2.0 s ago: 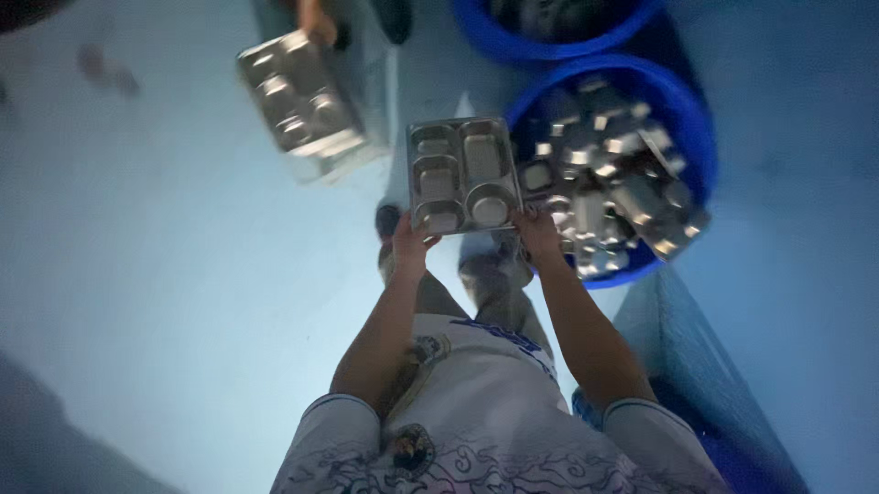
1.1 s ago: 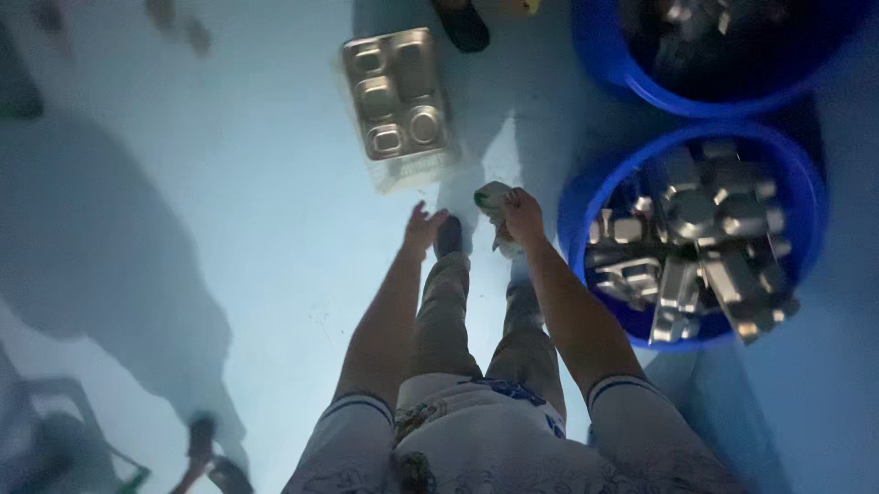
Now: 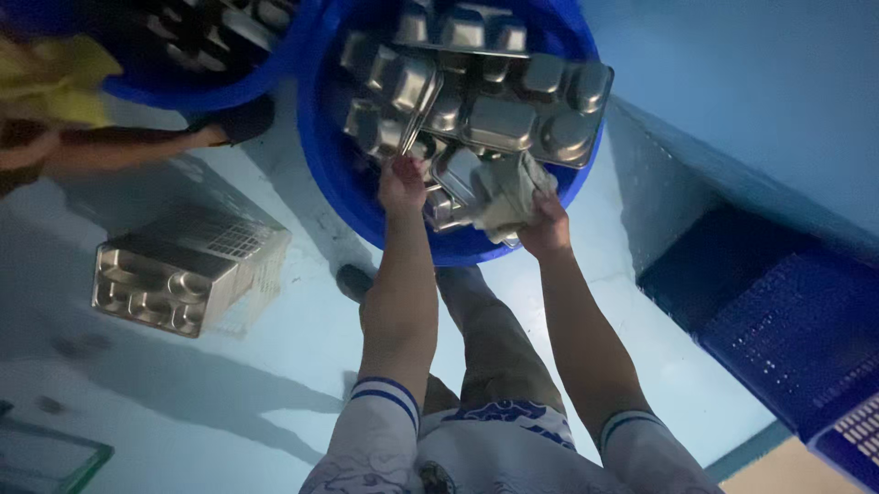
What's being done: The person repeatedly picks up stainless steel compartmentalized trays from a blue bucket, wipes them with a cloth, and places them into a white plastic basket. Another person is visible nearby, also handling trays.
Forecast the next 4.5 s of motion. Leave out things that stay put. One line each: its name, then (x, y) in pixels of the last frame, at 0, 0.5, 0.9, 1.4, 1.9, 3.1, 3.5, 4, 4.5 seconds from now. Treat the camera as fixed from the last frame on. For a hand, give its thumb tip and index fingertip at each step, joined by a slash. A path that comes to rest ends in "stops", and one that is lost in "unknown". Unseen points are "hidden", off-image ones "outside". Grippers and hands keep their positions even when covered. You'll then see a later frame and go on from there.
steel compartment tray: (391, 96) (401, 162) outside hidden outside outside outside outside outside
grey-green wiping cloth: (511, 192) (537, 190) (582, 297) (698, 338) (683, 404) (561, 380) (568, 354) (681, 321) (632, 287)
left hand: (385, 151)/(396, 145) (405, 165)/(393, 159) (527, 269)/(543, 227) (670, 493)/(708, 392) (590, 333)/(619, 286) (665, 458)/(714, 279) (688, 473)/(732, 285) (540, 322)/(611, 249) (510, 377)/(584, 291)
right hand: (542, 195)/(528, 171) (581, 210)/(560, 175) (552, 349)/(577, 331) (701, 411)/(704, 299) (611, 413)/(695, 429) (536, 395)/(579, 387) (541, 374)/(620, 326) (602, 385)/(653, 367) (589, 326)/(667, 282)

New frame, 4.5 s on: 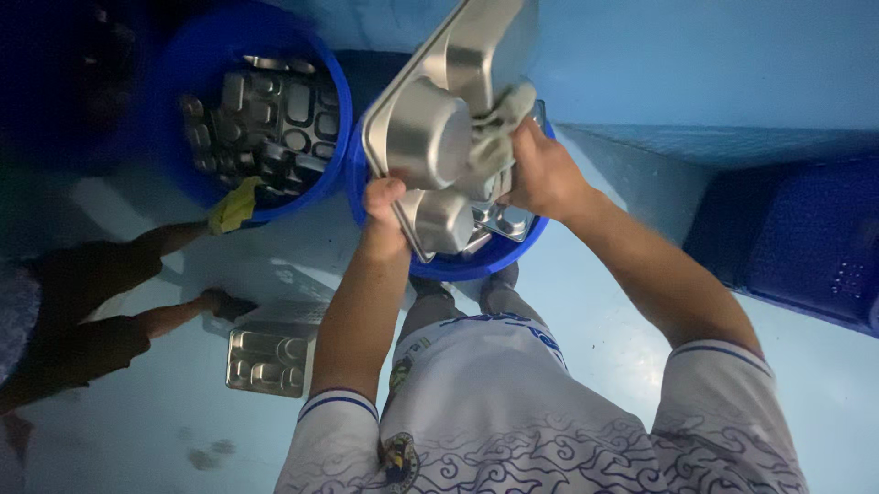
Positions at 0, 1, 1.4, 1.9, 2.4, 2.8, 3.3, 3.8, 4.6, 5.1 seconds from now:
steel compartment tray: (450, 123) (488, 139) (483, 152) (501, 154) (440, 148) (459, 93) (506, 17) (518, 86) (502, 102) (490, 59)
grey-green wiping cloth: (494, 141) (551, 125) (558, 162) (548, 75) (543, 161) (533, 193) (571, 133) (538, 62) (458, 172) (460, 195)
left hand: (394, 187)/(425, 124) (434, 206)/(459, 129) (405, 197)/(425, 125) (473, 255)/(496, 150) (397, 219)/(402, 118) (494, 223)/(517, 140) (441, 125)/(418, 68) (450, 138)/(457, 86) (436, 139)/(437, 86) (402, 120)/(404, 76)
right hand: (495, 194)/(503, 121) (517, 156)/(539, 77) (562, 126)/(552, 102) (538, 120)/(554, 74) (552, 118)/(526, 125) (545, 133)/(518, 129) (545, 112)/(540, 108) (478, 140)/(507, 58) (466, 198)/(455, 156) (468, 160)/(464, 130)

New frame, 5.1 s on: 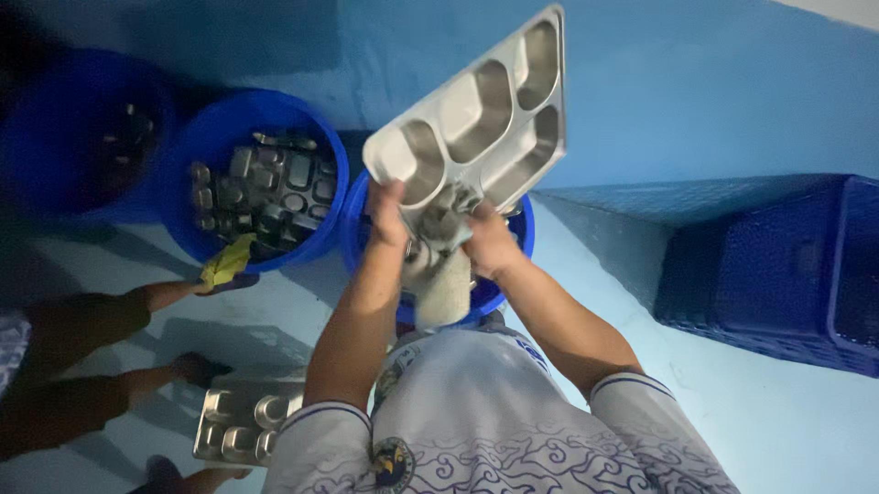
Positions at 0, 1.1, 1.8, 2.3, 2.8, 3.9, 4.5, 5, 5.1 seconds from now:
steel compartment tray: (470, 137) (447, 164) (460, 188) (458, 209) (374, 225) (157, 472) stops
steel compartment tray: hidden hidden hidden hidden hidden (521, 209) (521, 209) (362, 260) (359, 259)
grey-green wiping cloth: (445, 247) (521, 113) (498, 135) (460, 211) (478, 240) (398, 330) (407, 309) (407, 297) (402, 289)
left hand: (394, 182)/(397, 148) (381, 213)/(388, 180) (387, 227)/(398, 201) (413, 241)/(410, 205) (339, 291)/(338, 272) (362, 399)/(372, 392) (379, 310)/(377, 311) (376, 281)/(387, 280) (376, 277)/(383, 271)
right hand: (451, 217)/(448, 192) (500, 159)/(530, 104) (506, 138)/(516, 111) (464, 185)/(453, 177) (473, 254)/(470, 228) (393, 322)/(391, 320) (416, 316)/(414, 307) (423, 308)/(423, 294) (414, 306)/(417, 286)

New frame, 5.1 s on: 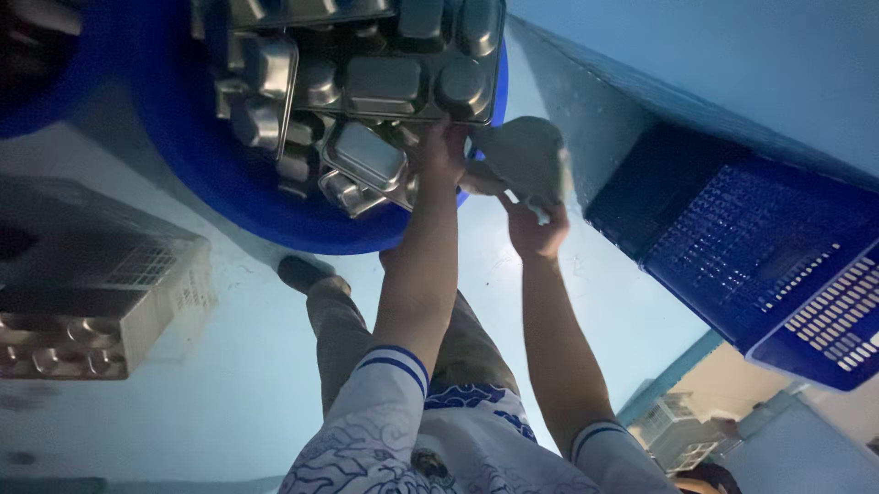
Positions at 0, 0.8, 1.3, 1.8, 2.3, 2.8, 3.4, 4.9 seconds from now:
steel compartment tray: (405, 62) (505, 207) (537, 265) (579, 256) (547, 263) (498, 257) (503, 261) (511, 344)
grey-green wiping cloth: (522, 161) (572, 321) (575, 385) (686, 407) (601, 305) (560, 410) (536, 337) (649, 302)
left hand: (448, 110)/(452, 98) (544, 417)/(572, 340) (513, 430)/(550, 304) (557, 478)/(588, 355) (512, 407)/(557, 365) (433, 358)/(465, 270) (406, 373)/(433, 279) (371, 411)/(420, 312)
right hand: (549, 199)/(545, 160) (540, 355)/(542, 285) (494, 399)/(529, 452) (590, 466)/(657, 386) (626, 347)/(612, 241) (528, 428)/(522, 448) (516, 348)/(549, 338) (607, 326)/(635, 325)

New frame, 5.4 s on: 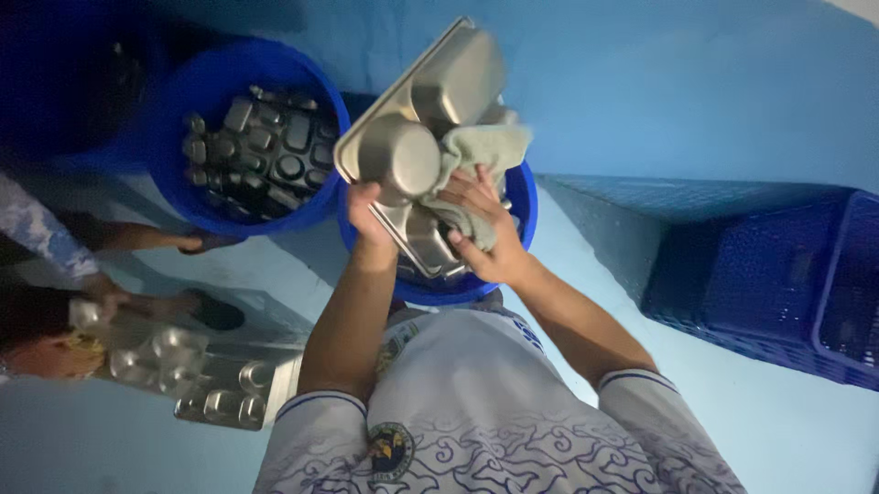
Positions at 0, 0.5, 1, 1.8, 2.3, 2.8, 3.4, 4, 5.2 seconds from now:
steel compartment tray: (429, 144) (480, 213) (382, 121) (473, 115) (470, 186) (459, 172) (470, 180) (465, 186) (443, 161)
grey-green wiping cloth: (481, 172) (574, 118) (540, 196) (559, 176) (483, 134) (447, 224) (482, 140) (541, 104) (469, 214)
left hand: (380, 198)/(401, 153) (394, 228)/(414, 178) (363, 212)/(364, 125) (420, 176)/(389, 125) (429, 169)/(430, 133) (444, 194)/(439, 146) (414, 190)/(423, 141) (382, 196)/(408, 151) (383, 197)/(374, 136)
right hand: (459, 236)/(449, 198) (593, 77)/(564, 77) (550, 173)/(529, 163) (533, 174)/(540, 155) (484, 164)/(499, 118) (443, 239)/(439, 220) (444, 220)/(472, 153) (514, 168)/(550, 110) (476, 227)/(473, 181)

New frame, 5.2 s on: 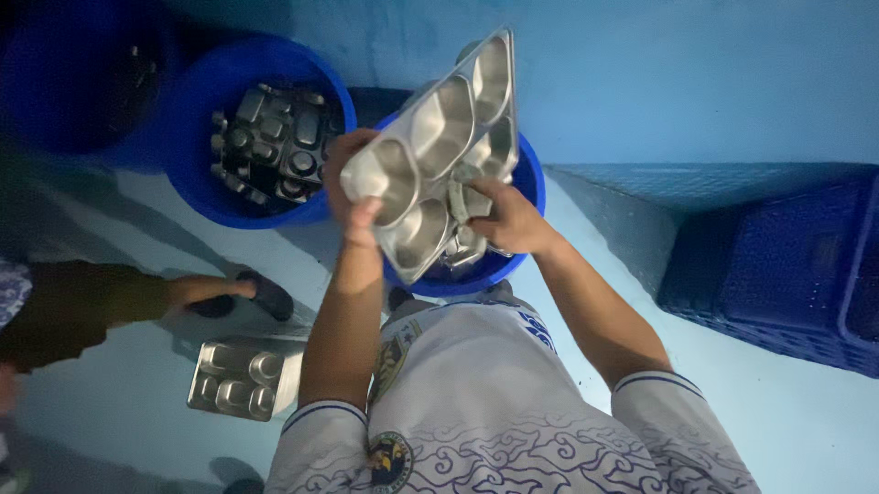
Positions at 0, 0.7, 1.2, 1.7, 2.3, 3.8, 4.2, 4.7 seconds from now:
steel compartment tray: (437, 158) (447, 125) (312, 235) (304, 349) (239, 395) stops
grey-green wiping cloth: (467, 209) (459, 205) (430, 313) (414, 326) (396, 323) (432, 281) (441, 278) (430, 290)
left hand: (377, 195)/(367, 131) (427, 200)/(410, 125) (330, 288)/(316, 266) (358, 383)/(359, 379) (387, 383)/(383, 401) (394, 285)/(403, 273) (399, 283)/(404, 285) (388, 285)/(395, 280)
right hand: (475, 222)/(471, 174) (456, 208)/(444, 190) (446, 270)/(437, 268) (393, 315)/(396, 315) (388, 321)/(393, 319) (472, 270)/(459, 262) (492, 258)/(494, 253) (490, 271)/(486, 272)

